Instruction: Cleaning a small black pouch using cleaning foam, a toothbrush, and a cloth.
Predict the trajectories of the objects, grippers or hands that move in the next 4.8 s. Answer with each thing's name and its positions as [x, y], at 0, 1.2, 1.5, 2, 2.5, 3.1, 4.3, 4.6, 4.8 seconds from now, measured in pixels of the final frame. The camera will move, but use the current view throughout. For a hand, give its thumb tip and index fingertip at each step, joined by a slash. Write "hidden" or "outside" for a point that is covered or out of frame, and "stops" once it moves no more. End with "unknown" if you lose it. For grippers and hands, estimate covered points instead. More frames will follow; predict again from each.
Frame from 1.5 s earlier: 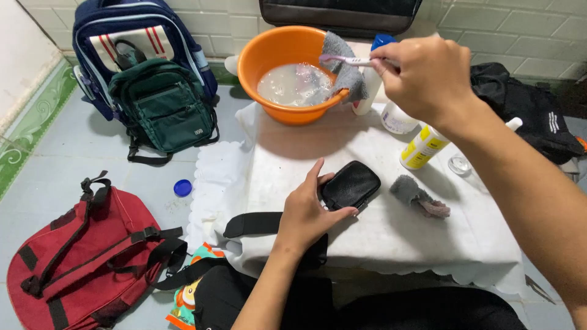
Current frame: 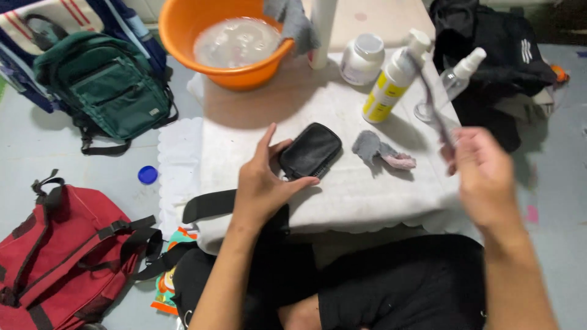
purple and white toothbrush: [437, 115] [404, 163] stops
white and yellow foam pump bottle: [391, 84] [391, 84] [391, 84] [393, 86] [401, 136] [352, 164] [345, 165] stops
small black zip pouch: [310, 152] [316, 151] [316, 151] [314, 154] [309, 152] [302, 153] stops
left hand: [315, 188]/[272, 125] [316, 186]/[281, 128] [317, 186]/[284, 130] [322, 187]/[283, 133] [314, 187]/[279, 131] stops
right hand: [458, 144]/[447, 137] [431, 146]/[437, 157] [447, 135]/[449, 130] [368, 95]/[408, 67] [383, 136]/[449, 62] [343, 171]/[312, 127] [332, 172]/[318, 141] [335, 173]/[316, 136] [336, 170]/[317, 132]

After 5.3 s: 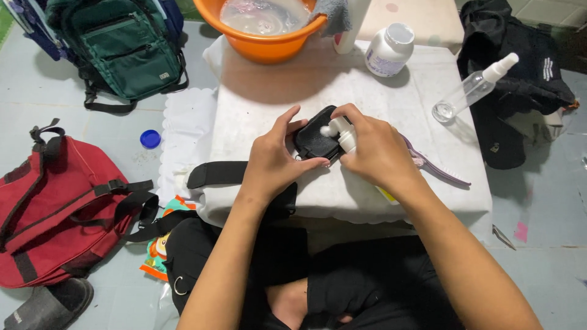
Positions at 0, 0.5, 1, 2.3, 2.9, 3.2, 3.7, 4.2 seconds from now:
purple and white toothbrush: [426, 164] [426, 164] [426, 164] [364, 159] [368, 157] [359, 160] [368, 153] [355, 163]
white and yellow foam pump bottle: [362, 159] [373, 157] [421, 66] [420, 83] stops
right hand: [350, 159]/[337, 120] [351, 158]/[345, 104] [399, 54]/[432, 24] [381, 178]/[381, 160] [384, 176]/[383, 157] [377, 181]/[373, 162] [384, 172]/[382, 154] [382, 182]/[371, 162]

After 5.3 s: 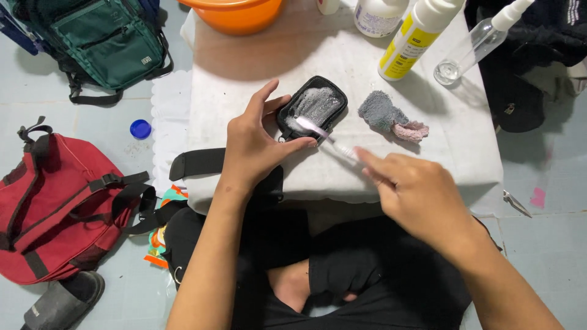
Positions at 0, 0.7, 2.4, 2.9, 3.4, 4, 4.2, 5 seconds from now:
purple and white toothbrush: [343, 148] [348, 146] [361, 137] [368, 128] [352, 143] [361, 130] [339, 150] [335, 146]
right hand: [383, 179]/[357, 149] [391, 177]/[364, 147] [383, 160]/[375, 142] [384, 154]/[382, 137] [375, 160]/[372, 142] [374, 155]/[372, 137] [366, 165]/[360, 149] [362, 160]/[355, 141]

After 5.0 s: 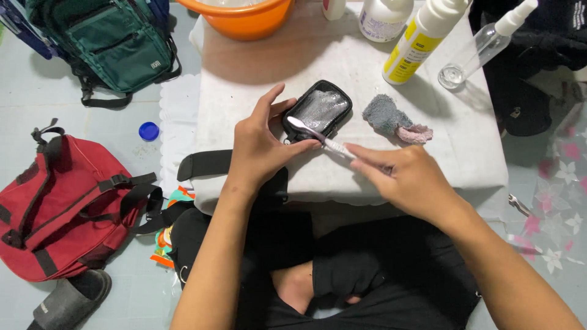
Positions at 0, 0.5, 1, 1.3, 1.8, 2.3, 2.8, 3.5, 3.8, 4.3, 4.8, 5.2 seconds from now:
purple and white toothbrush: [338, 148] [334, 147] [337, 143] [337, 142] [369, 123] [367, 125] [352, 134] [346, 129] [331, 145] [336, 152] [357, 136] [363, 130]
right hand: [364, 161]/[357, 142] [361, 159]/[352, 140] [361, 158]/[357, 140] [365, 159]/[361, 142] [387, 141]/[386, 126] [386, 140]/[378, 130] [370, 150]/[362, 136] [358, 151]/[351, 144] [351, 158]/[343, 145] [359, 163]/[351, 154] [370, 151]/[367, 138] [379, 152]/[375, 138]

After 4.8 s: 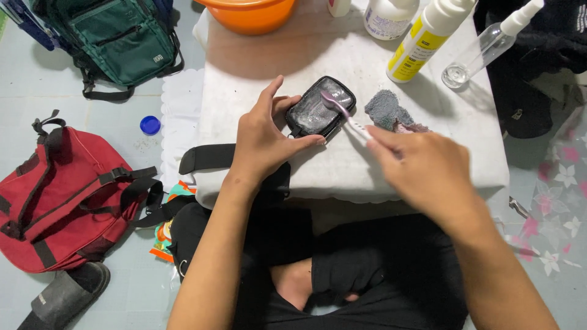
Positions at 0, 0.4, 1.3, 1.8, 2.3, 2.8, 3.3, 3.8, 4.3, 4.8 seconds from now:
purple and white toothbrush: [361, 131] [368, 125] [346, 132] [353, 133] [366, 119] [349, 140] [367, 117] [369, 126] [358, 138] [383, 112]
right hand: [374, 146]/[371, 133] [383, 148]/[380, 133] [372, 146]/[360, 135] [380, 149]/[365, 135] [393, 144]/[377, 127] [394, 159]/[367, 142] [390, 144]/[375, 125] [405, 148]/[384, 129] [391, 157]/[374, 139] [402, 149]/[382, 131]

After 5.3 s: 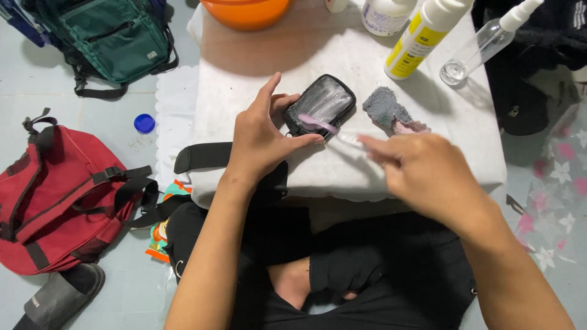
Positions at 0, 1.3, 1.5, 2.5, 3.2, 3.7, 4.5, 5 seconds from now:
purple and white toothbrush: [349, 138] [356, 121] [358, 122] [347, 126] [355, 117] [368, 98] [342, 90] [354, 108]
right hand: [391, 153]/[369, 137] [380, 145]/[367, 125] [382, 143]/[369, 124] [377, 146]/[360, 123] [378, 143]/[367, 121] [400, 102]/[384, 91] [374, 81]/[361, 80] [393, 109]/[372, 100]

